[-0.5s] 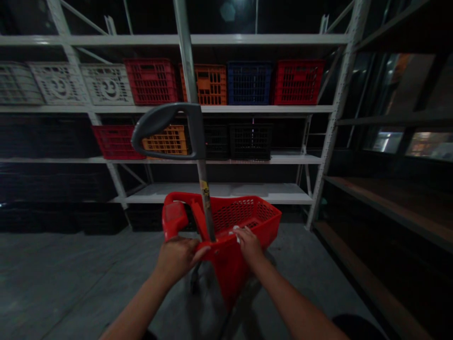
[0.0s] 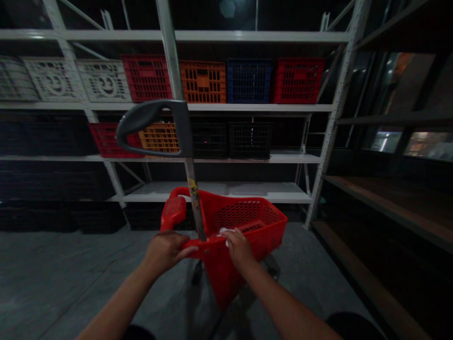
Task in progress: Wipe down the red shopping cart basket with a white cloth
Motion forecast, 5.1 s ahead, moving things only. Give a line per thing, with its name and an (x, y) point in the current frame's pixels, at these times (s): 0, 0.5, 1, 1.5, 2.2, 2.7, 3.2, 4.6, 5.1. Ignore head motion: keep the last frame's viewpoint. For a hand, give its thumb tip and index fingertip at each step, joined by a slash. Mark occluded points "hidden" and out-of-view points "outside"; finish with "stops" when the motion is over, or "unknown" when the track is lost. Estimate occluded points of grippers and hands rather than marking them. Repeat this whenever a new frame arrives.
white cloth: (225, 234) (240, 236) (212, 238) (222, 236) (294, 235) (292, 240) (194, 223) (208, 193) (203, 204)
left hand: (193, 248)/(188, 243) (198, 233)/(182, 241) (193, 230)/(176, 238) (195, 229)/(178, 237) (198, 227)/(181, 234) (193, 230)/(178, 237) (193, 233)/(180, 237) (192, 235)/(180, 242) (193, 235)/(180, 241)
right hand: (228, 239)/(218, 234) (245, 236)/(238, 233) (218, 243)/(210, 234) (227, 240)/(217, 236) (299, 243)/(289, 236) (297, 243)/(289, 239) (199, 223)/(191, 224) (207, 195)/(205, 196) (204, 206)/(202, 207)

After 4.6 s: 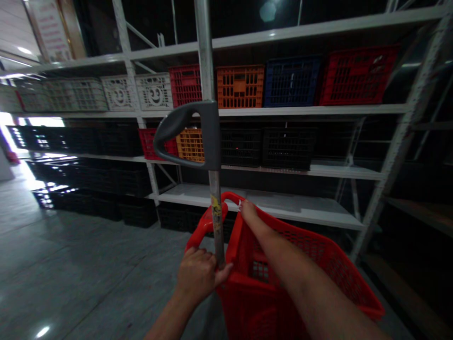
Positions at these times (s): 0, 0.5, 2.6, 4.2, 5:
red shopping cart: (280, 279) (284, 286) (274, 271) (287, 288) (287, 288)
white cloth: (241, 205) (236, 218) (343, 295) hidden hidden
left hand: (228, 264)/(214, 269) (230, 264)/(214, 268) (224, 240)/(216, 240) unknown
right hand: (240, 207)/(237, 208) (237, 221)/(235, 222) (349, 302)/(337, 294) (292, 237)/(293, 240) (292, 236)/(294, 240)

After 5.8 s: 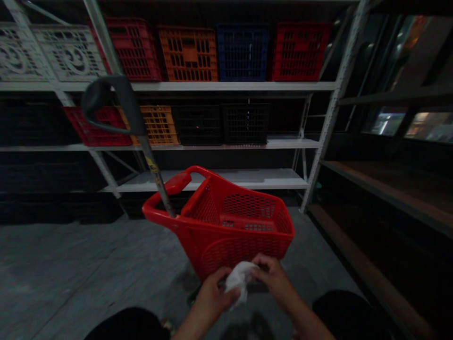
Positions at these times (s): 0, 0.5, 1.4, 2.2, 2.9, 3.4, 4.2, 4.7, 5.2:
white cloth: (239, 280) (248, 300) (215, 303) (223, 285) (197, 224) (208, 225) (181, 214) (197, 216) (245, 227)
left hand: (240, 292)/(237, 276) (242, 307)/(239, 306) (208, 291)/(214, 293) (204, 294)/(215, 302) (175, 204)/(170, 208) (171, 199)/(168, 201) (174, 198)/(170, 201) stops
right hand: (250, 269)/(252, 271) (246, 263)/(245, 267) (251, 277)/(235, 261) (236, 267)/(224, 261) (202, 230)/(197, 229) (208, 225)/(205, 228) (186, 214)/(184, 215) (202, 218)/(201, 220) (250, 232)/(245, 230)

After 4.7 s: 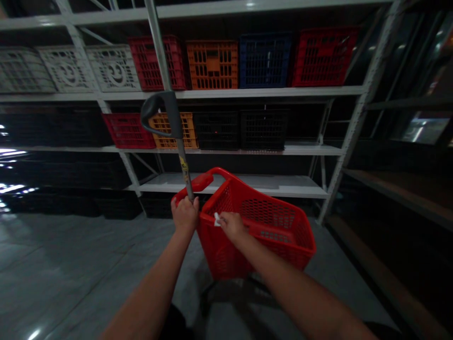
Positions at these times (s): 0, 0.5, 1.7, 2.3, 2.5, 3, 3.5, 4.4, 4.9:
red shopping cart: (246, 230) (243, 229) (247, 227) (245, 222) (242, 219) (237, 221) (233, 224) (237, 225) (243, 225)
white cloth: (217, 220) (265, 236) (225, 220) (272, 233) (269, 235) (261, 240) (274, 255) (293, 242) (293, 249)
left hand: (198, 199)/(193, 201) (197, 197)/(192, 200) (203, 198)/(196, 201) (226, 210)/(222, 203) (254, 226)/(253, 226) (246, 227)/(242, 229) (250, 239)/(250, 239) (261, 255)/(262, 264) (252, 258)/(251, 265)
right hand: (222, 222)/(221, 224) (271, 241)/(265, 239) (232, 223)/(227, 223) (276, 235)/(271, 235) (261, 230)/(258, 231) (268, 246)/(264, 247) (281, 265)/(273, 260) (295, 251)/(289, 251) (294, 257)/(286, 254)

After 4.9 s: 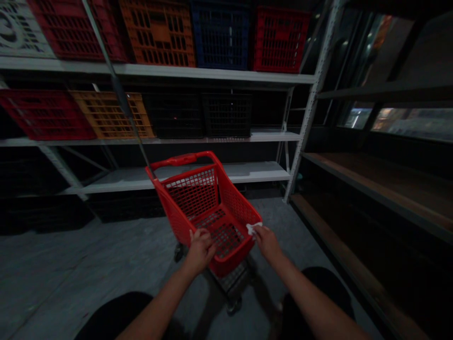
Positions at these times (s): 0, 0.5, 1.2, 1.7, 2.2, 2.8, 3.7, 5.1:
white cloth: (253, 229) (240, 243) (240, 240) (240, 231) (235, 240) (224, 244) (230, 208) (226, 213)
left hand: (215, 244)/(214, 251) (206, 245)/(205, 254) (234, 253)/(226, 258) (228, 256)/(220, 263) (219, 261)/(211, 266) (203, 269)/(194, 272) (196, 248)/(192, 256) (168, 255)/(166, 263)
right hand: (254, 236)/(247, 234) (244, 250)/(235, 245) (246, 244)/(237, 242) (240, 234)/(236, 235) (232, 242)/(229, 243) (223, 251)/(216, 251) (228, 215)/(222, 216) (221, 220)/(215, 221)

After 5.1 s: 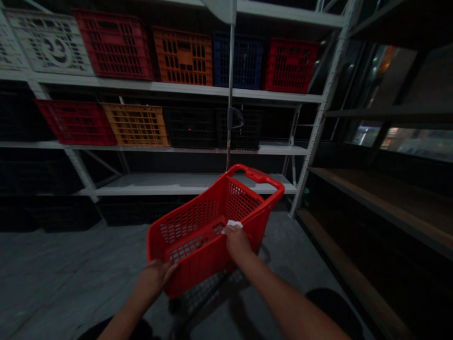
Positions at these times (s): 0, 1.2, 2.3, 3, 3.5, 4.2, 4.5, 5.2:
red shopping cart: (212, 234) (208, 228) (205, 225) (207, 225) (203, 228) (205, 233) (205, 233) (208, 230)
white cloth: (234, 225) (258, 207) (254, 222) (261, 211) (277, 203) (269, 206) (271, 211) (277, 225)
left hand: (176, 265)/(171, 273) (218, 227)/(209, 232) (234, 220)/(229, 225) (238, 220)/(230, 225) (239, 220)/(231, 225) (235, 229)/(223, 230) (232, 231)/(222, 231) (239, 230)/(234, 224)
right hand: (229, 232)/(223, 232) (262, 206)/(257, 206) (259, 225)/(254, 218) (261, 219)/(256, 216) (282, 203)/(278, 199) (270, 205)/(271, 209) unknown

